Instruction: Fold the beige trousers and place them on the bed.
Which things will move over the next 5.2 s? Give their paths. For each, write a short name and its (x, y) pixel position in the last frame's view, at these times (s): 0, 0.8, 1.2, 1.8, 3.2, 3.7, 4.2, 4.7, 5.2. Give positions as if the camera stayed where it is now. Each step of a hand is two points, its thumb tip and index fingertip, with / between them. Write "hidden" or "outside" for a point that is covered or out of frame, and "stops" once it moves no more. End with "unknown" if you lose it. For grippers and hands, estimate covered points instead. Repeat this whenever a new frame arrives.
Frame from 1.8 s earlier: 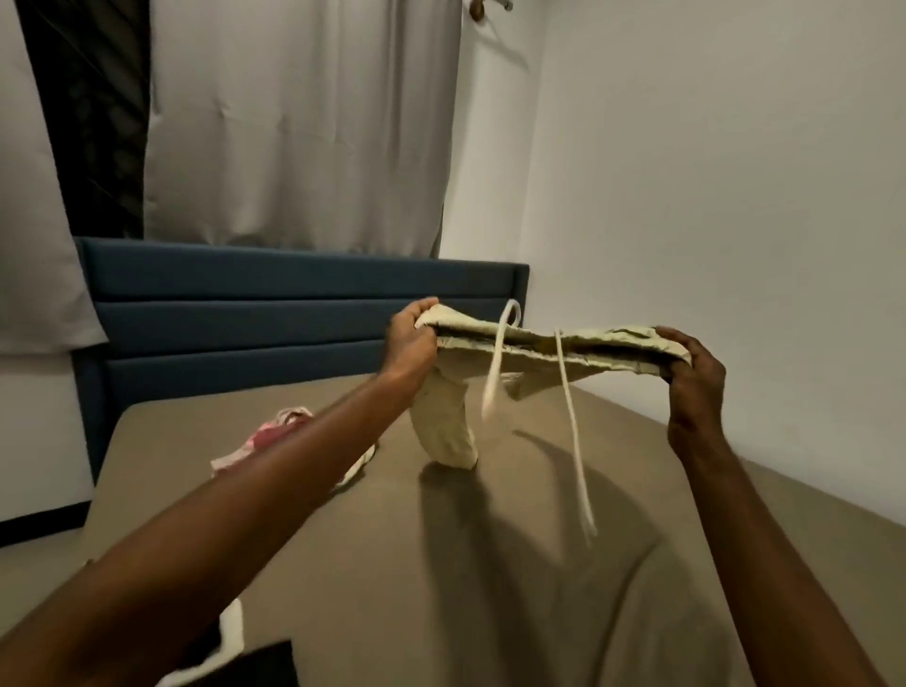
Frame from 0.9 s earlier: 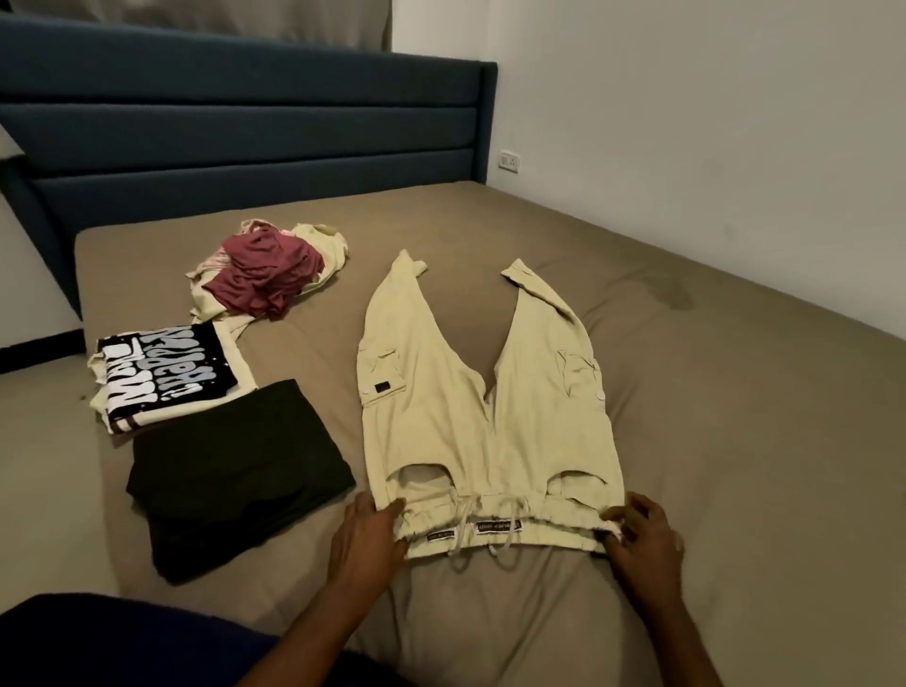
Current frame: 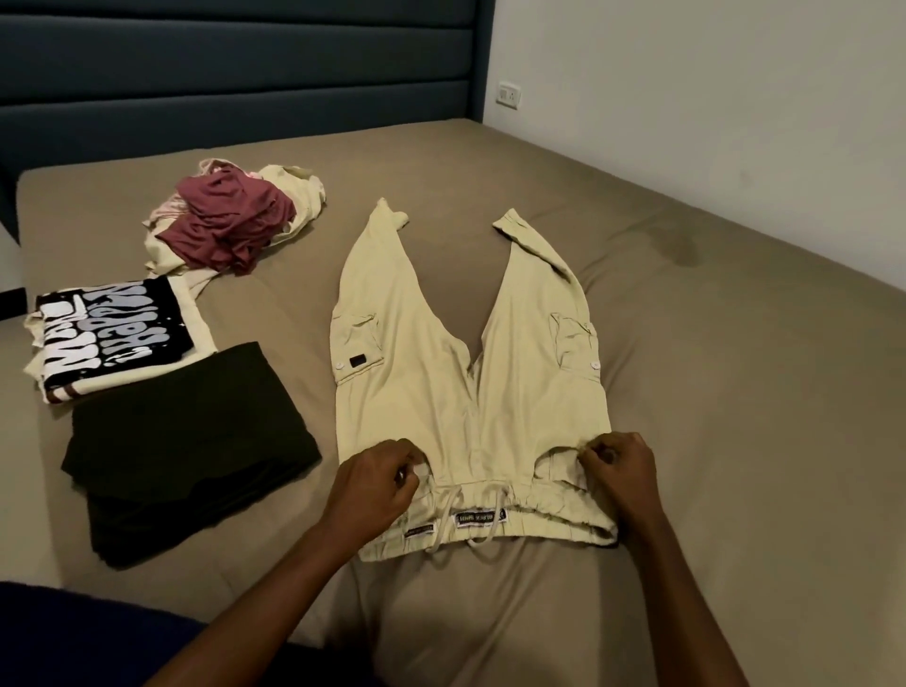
beige cargo trousers: (474, 392) (476, 392) (519, 324) (530, 309) (471, 383) (470, 386) (471, 391) (470, 392) (462, 404)
left hand: (410, 472)/(419, 465) (497, 293)/(501, 289) (529, 244)/(539, 218) (526, 233)/(510, 231) (476, 428)/(459, 404) (381, 441)/(339, 435) (391, 481)/(341, 463) (377, 461)/(331, 449) (356, 359)/(323, 356)
right hand: (586, 455)/(589, 465) (561, 281)/(565, 274) (569, 284)/(567, 276) (569, 288)/(582, 277) (566, 353)/(579, 345) (569, 425)/(605, 434) (586, 448)/(617, 467) (589, 457)/(614, 459) (445, 327)/(456, 321)

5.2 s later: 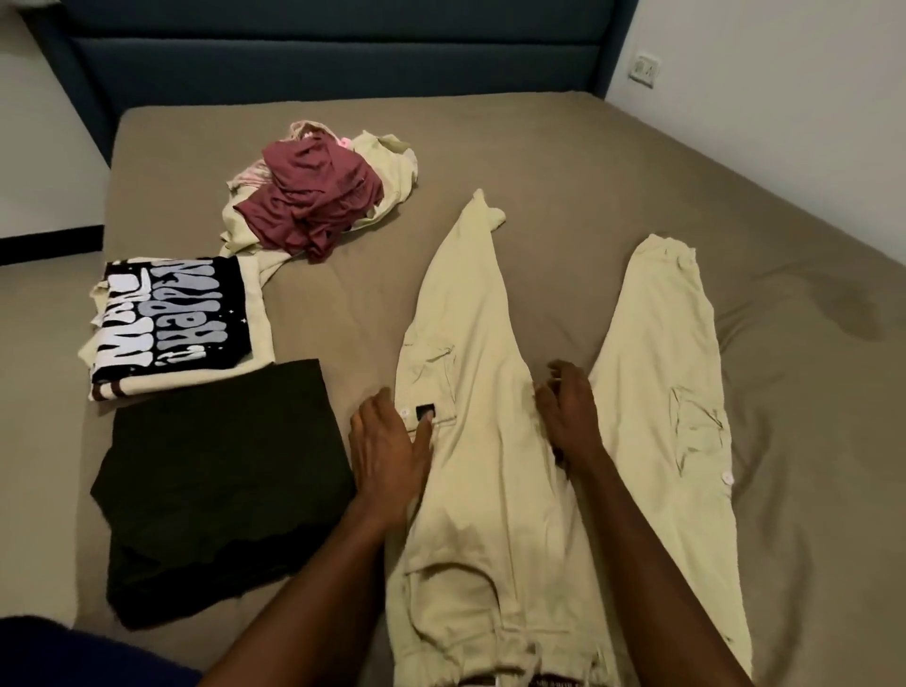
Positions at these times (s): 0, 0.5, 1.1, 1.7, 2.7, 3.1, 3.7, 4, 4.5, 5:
beige cargo trousers: (545, 496) (481, 392) (468, 344) (470, 336) (465, 303) (467, 300) (472, 364) (489, 386) (538, 445) (544, 468)
left hand: (426, 414)/(389, 397) (425, 250)/(439, 280) (454, 235)/(459, 237) (473, 207)/(468, 186) (461, 210)/(454, 213) (463, 199)/(448, 212) (418, 291)/(408, 291) (418, 331)/(400, 334) (394, 389)/(385, 400) (427, 459)/(382, 430)
right hand: (539, 387)/(551, 376) (506, 282)/(507, 297) (500, 298)/(502, 297) (501, 305)/(503, 298) (498, 302)/(502, 298) (500, 303)/(503, 301) (501, 300)/(504, 299) (499, 299)/(502, 298) (513, 372)/(529, 383) (521, 403)/(527, 371)

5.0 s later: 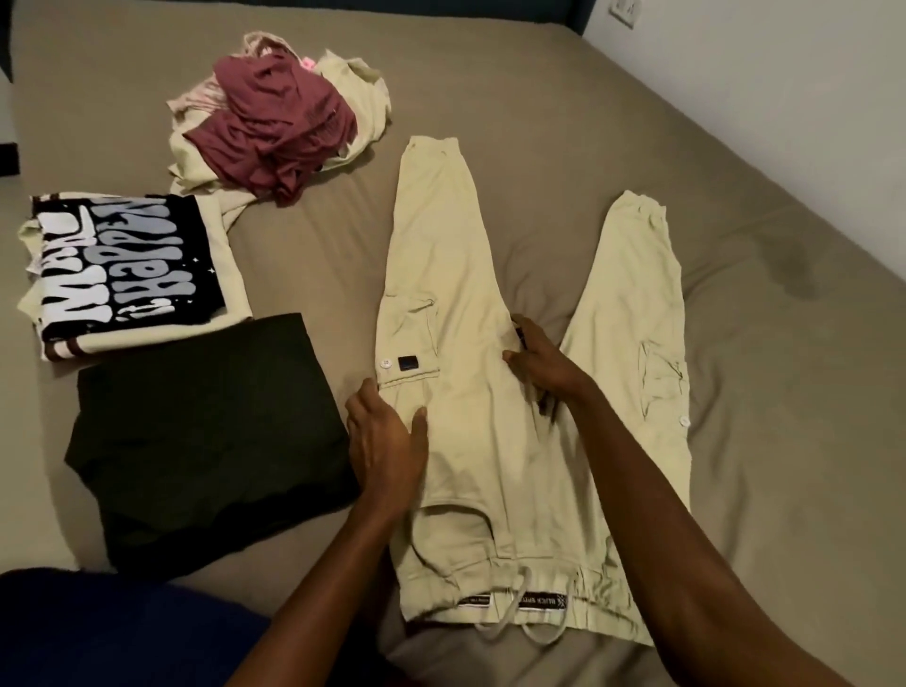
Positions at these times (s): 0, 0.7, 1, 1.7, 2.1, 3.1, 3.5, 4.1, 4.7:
beige cargo trousers: (531, 418) (544, 443) (550, 453) (556, 457) (561, 459) (559, 452) (571, 445) (547, 430) (546, 432)
left hand: (422, 412)/(376, 385) (504, 635)/(540, 575) (532, 638)/(527, 604) outside/(498, 645) (499, 590)/(514, 592) (527, 493)/(528, 494) (565, 436)/(554, 439) (469, 442)/(482, 442) (401, 478)/(377, 485)
right hand: (508, 357)/(512, 326) (569, 611)/(561, 584) (549, 648)/(579, 636) (590, 650)/(570, 665) (597, 621)/(628, 619) (612, 493)/(586, 544) (602, 515)/(593, 523) (627, 416)/(643, 407) (478, 478)/(518, 442)

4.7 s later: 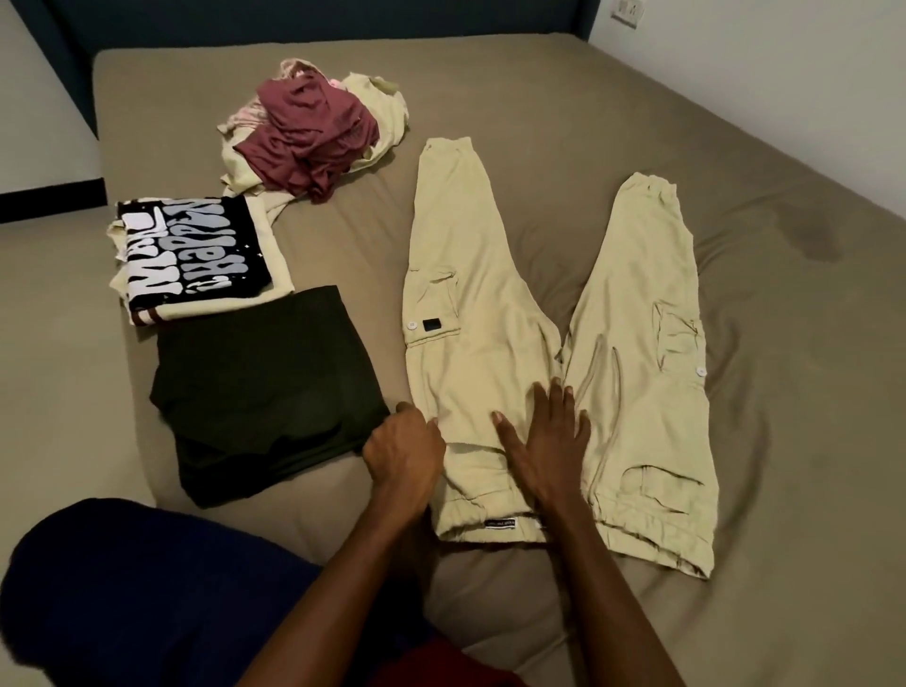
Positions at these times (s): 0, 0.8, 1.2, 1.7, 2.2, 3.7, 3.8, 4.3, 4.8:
beige cargo trousers: (561, 371) (606, 363) (642, 356) (643, 369) (629, 411) (595, 373) (593, 370) (605, 334) (616, 324)
left hand: (430, 417)/(409, 425) (539, 319)/(543, 325) (702, 406)/(679, 399) (626, 453)/(569, 463) (585, 523)/(539, 502) (551, 274)/(537, 267) (552, 262)/(538, 254) (598, 177)/(593, 173) (687, 229)/(672, 228)
right hand: (500, 415)/(537, 389) (562, 390)/(547, 381) (691, 486)/(699, 490) (702, 475)/(716, 494) (689, 566)/(705, 515) (624, 333)/(629, 324) (627, 334)/(630, 327) (654, 319)/(652, 328) (670, 325)/(677, 339)

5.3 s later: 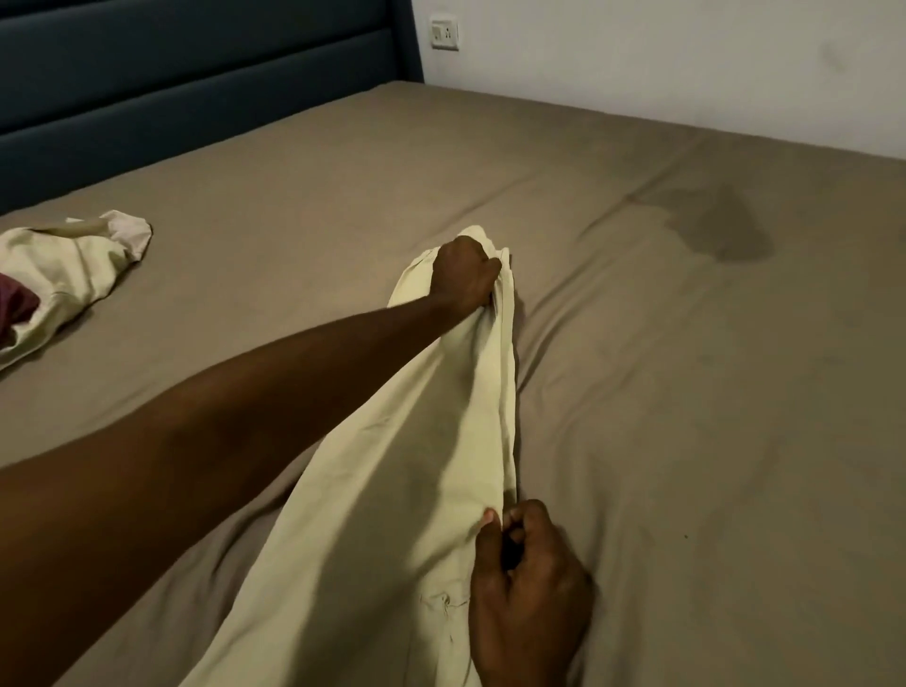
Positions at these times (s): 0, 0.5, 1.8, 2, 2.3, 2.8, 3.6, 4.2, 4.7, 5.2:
beige cargo trousers: (396, 510) (411, 529) outside outside outside outside outside outside outside (246, 646)
left hand: (488, 271)/(483, 295) (428, 357)/(422, 335) outside outside outside outside outside outside outside outside
right hand: (491, 514)/(494, 534) (491, 509)/(501, 522) (491, 508)/(503, 520) (473, 578)/(508, 573) outside outside outside outside outside outside

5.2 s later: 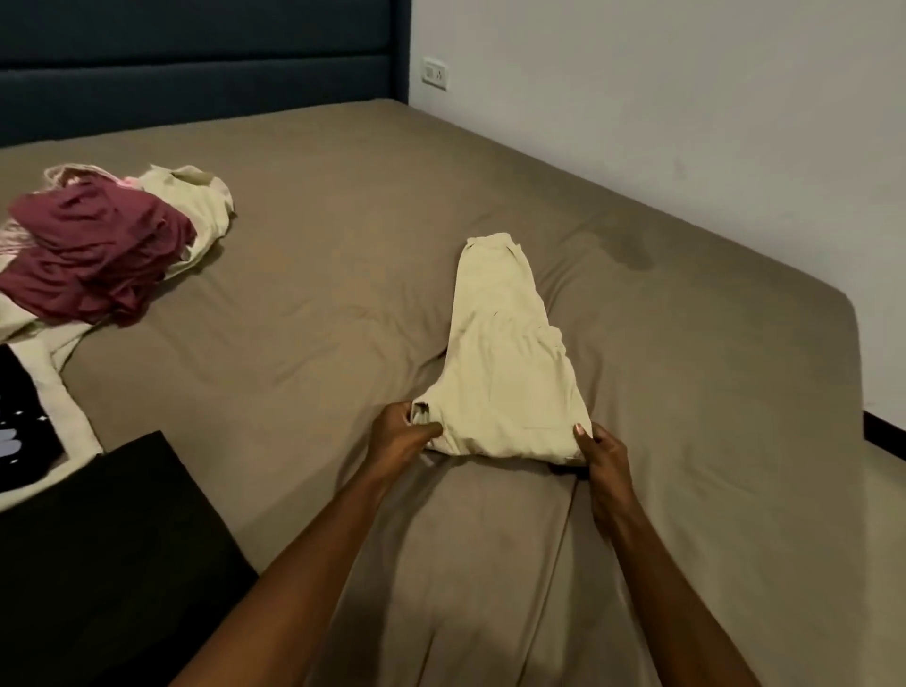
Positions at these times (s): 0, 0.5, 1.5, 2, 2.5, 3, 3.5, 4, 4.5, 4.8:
beige cargo trousers: (503, 371) (489, 442) (488, 457) (485, 441) (476, 438) (486, 443) (488, 438) (488, 432) (479, 399) (472, 405)
left hand: (443, 434)/(438, 426) (380, 550)/(351, 518) (346, 537)/(342, 533) (407, 461)/(395, 454) (385, 454)/(395, 448) (370, 480)/(370, 443) (424, 453)/(457, 432) (433, 450)/(457, 432) (436, 380)/(433, 388) (445, 425)/(439, 413)
right hand: (573, 430)/(566, 421) (579, 526)/(577, 513) (613, 521)/(601, 490) (506, 455)/(516, 411) (476, 425)/(472, 386) (569, 458)/(547, 413) (543, 458)/(534, 415) (532, 449)/(523, 421) (524, 398)/(514, 402) (519, 420)/(522, 416)

